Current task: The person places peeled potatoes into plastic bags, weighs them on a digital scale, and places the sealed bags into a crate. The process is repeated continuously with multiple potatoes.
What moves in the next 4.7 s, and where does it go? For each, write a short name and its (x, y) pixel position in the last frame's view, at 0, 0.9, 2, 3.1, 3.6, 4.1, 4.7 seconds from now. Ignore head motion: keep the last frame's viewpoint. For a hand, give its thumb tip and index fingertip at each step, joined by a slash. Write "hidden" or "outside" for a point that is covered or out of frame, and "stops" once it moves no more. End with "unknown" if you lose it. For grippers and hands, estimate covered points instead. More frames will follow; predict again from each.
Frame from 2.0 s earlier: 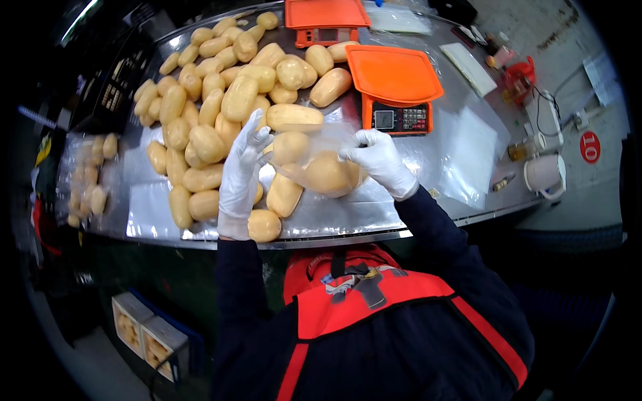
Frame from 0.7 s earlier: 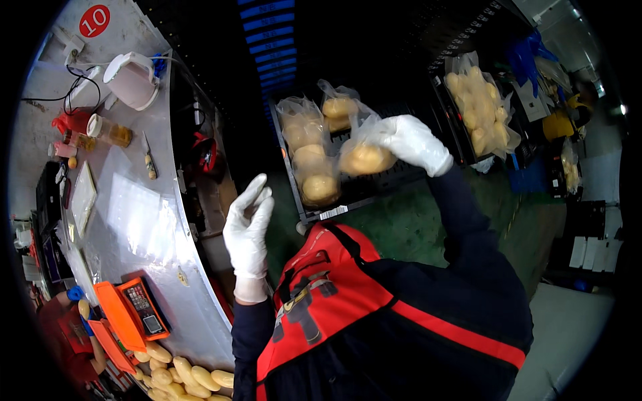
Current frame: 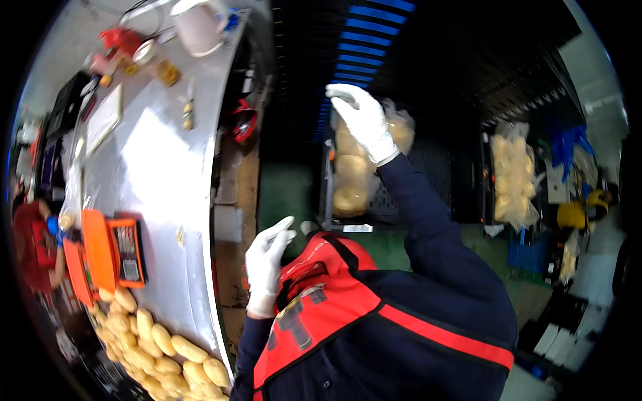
clear plastic bag: hidden hidden (170, 183) (146, 330) (159, 365) (181, 371) (180, 372)
left hand: (284, 231)/(285, 221) (176, 300)/(174, 304) (176, 274)/(177, 274) (161, 330)/(169, 335) (171, 356)/(179, 360) (184, 364)/(172, 364) (201, 367)/(176, 369)
right hand: (336, 101)/(333, 89) (133, 285)/(131, 283) (155, 188)/(154, 172) (155, 325)/(150, 319) (164, 356)/(166, 353) (181, 338)/(182, 335) (139, 348)/(144, 361)

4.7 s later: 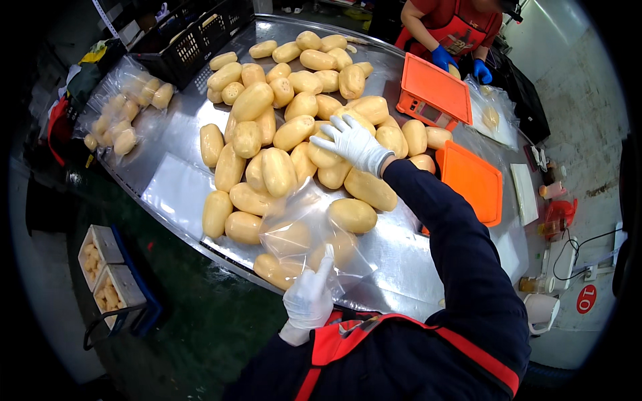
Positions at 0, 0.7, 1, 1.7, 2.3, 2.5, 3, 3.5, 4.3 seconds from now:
clear plastic bag: (311, 233) (330, 240) (361, 244) (324, 222) (352, 237) (341, 236) (350, 243) (374, 241) (386, 263)
peeled potato: (329, 146) (477, 176) (478, 183) (483, 190) (476, 207) (433, 278) (390, 294) (411, 289) (407, 273)
left hand: (320, 282)/(331, 249) (320, 276)/(332, 245) (330, 278)/(345, 250) (312, 244)/(334, 227) (361, 257)/(371, 238) (372, 254)/(375, 237) (389, 263)/(390, 244) (407, 278)/(418, 255) (417, 289)/(427, 266)
right hand: (338, 143)/(315, 134) (471, 182)/(481, 162) (465, 196)/(486, 170) (500, 215)/(510, 199) (496, 207)/(473, 199) (456, 283)/(430, 259) (393, 298)/(391, 275) (402, 300)/(404, 273) (424, 274)/(407, 271)

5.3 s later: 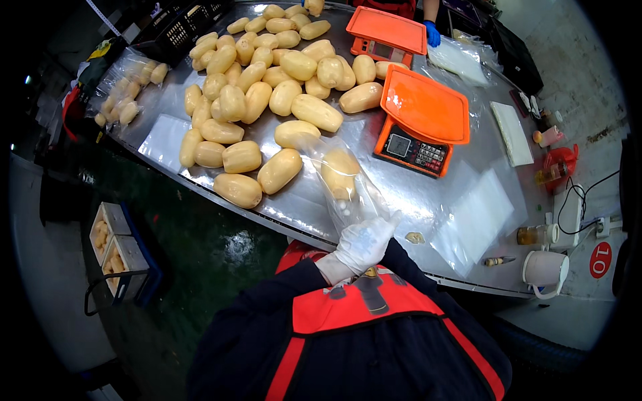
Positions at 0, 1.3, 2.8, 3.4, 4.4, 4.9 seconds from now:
clear plastic bag: (347, 183) (338, 173) (348, 172) (355, 181) (351, 177) (346, 182)
peeled potato: (340, 174) (334, 158) (337, 158) (341, 161) (334, 157) (329, 156)
peeled potato: (330, 71) (330, 71) (381, 246) (384, 230) (358, 183) (348, 189)
left hand: (386, 233)/(398, 211) (359, 213)/(373, 206) (370, 208)/(380, 195) (358, 225)/(382, 191) (359, 229)/(388, 205) (346, 231)/(374, 218)
right hand: (360, 181)/(360, 161) (335, 192)/(334, 179) (391, 249)/(372, 224) (389, 232)/(381, 212) (354, 190)/(365, 181) (345, 203)/(350, 203)

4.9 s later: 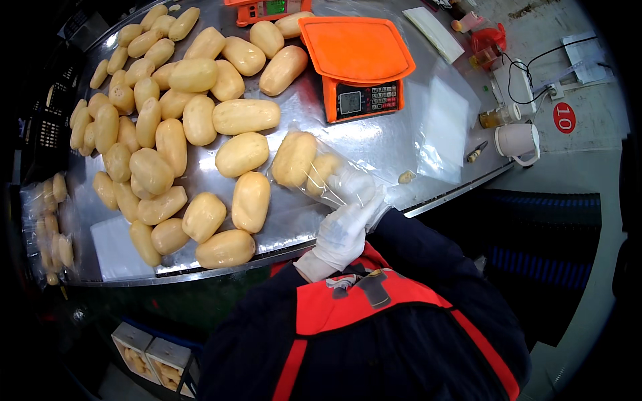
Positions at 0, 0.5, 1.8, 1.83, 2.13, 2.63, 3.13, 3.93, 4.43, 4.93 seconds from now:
clear plastic bag: (321, 170) (354, 157) (437, 296) (440, 295) hidden hidden hidden hidden hidden hidden
peeled potato: (294, 159) (326, 148) hidden hidden hidden hidden hidden hidden hidden hidden
peeled potato: (322, 173) (333, 160) hidden hidden hidden hidden hidden hidden hidden hidden
clear plastic bag: hidden hidden hidden hidden hidden (441, 132) (449, 141) (344, 188) (241, 204) (154, 280)
left hand: (360, 222)/(379, 196) (339, 173)/(341, 121) (437, 273)/(443, 263) (434, 271)/(440, 260) (407, 261)/(414, 246) (342, 244)/(346, 226) (379, 204)/(373, 186) (359, 204)/(338, 191) (337, 236)/(337, 209) (184, 309)/(166, 310)
right hand: (327, 188)/(330, 184) (396, 192)/(405, 162) (451, 291)/(451, 290) (457, 287)/(460, 286) (451, 201)/(458, 187) (438, 167)/(443, 166) (449, 152)/(455, 154) (354, 217)/(371, 203) (329, 197)/(341, 196) (263, 190)/(236, 195)

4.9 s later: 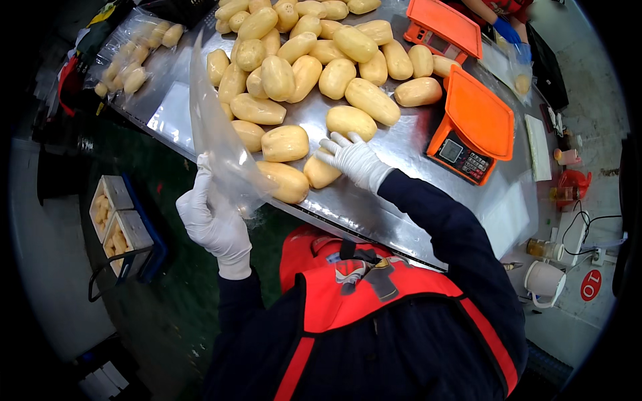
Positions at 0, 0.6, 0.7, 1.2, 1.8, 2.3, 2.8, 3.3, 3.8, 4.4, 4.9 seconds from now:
clear plastic bag: (221, 140) (207, 124) (205, 125) (148, 135) (269, 105) (333, 140) (334, 151) (325, 151) (356, 158) (370, 165) (382, 154)
peeled potato: (324, 168) (435, 141) (468, 127) (485, 115) (488, 117) (484, 119) (485, 170) (391, 204) (406, 197) (413, 191) (408, 188)
left hand: (218, 183)/(208, 168) (202, 165)/(190, 146) (201, 164)/(187, 144) (166, 192)/(136, 172) (275, 152)/(284, 127) (329, 187)/(349, 159) (346, 190)/(361, 163) (356, 188)/(361, 162) (402, 194)/(395, 170) (412, 203)/(417, 175) (392, 204)/(393, 168)
right hand: (342, 164)/(320, 151) (443, 148)/(436, 138) (467, 135)/(470, 123) (477, 125)/(497, 102) (523, 106)/(525, 99) (472, 111)/(482, 88) (497, 188)/(487, 164) (398, 218)/(400, 189) (410, 205)/(413, 190) (419, 202)/(417, 186) (423, 194)/(413, 181)

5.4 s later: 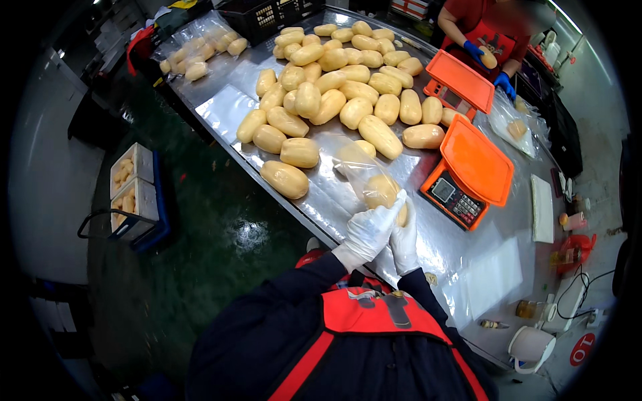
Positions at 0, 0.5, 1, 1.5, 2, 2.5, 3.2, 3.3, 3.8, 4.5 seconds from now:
clear plastic bag: (366, 175) (386, 193) (360, 203) (343, 211) (341, 200) (348, 209) (335, 208) (346, 200) (345, 199) (328, 179)
peeled potato: (385, 198) (389, 194) (365, 203) (351, 211) (346, 200) (353, 209) (340, 204) (345, 195) (345, 196) (324, 174)
left hand: (391, 220)/(403, 194) (404, 242)/(416, 231) (403, 246)/(410, 239) (384, 231)/(393, 221) (385, 230)/(394, 222) (386, 235)/(391, 232) (391, 247)/(399, 242) (393, 244)/(403, 238) (388, 241)/(400, 234) (359, 186)/(370, 179)
right hand: (389, 212)/(401, 196) (409, 212)/(399, 197) (384, 215)/(376, 206) (360, 232)/(357, 225) (361, 229)/(358, 217) (364, 234)/(363, 228) (358, 228)/(359, 219) (359, 228)/(360, 218) (356, 225)/(359, 213) (366, 221)/(361, 207)

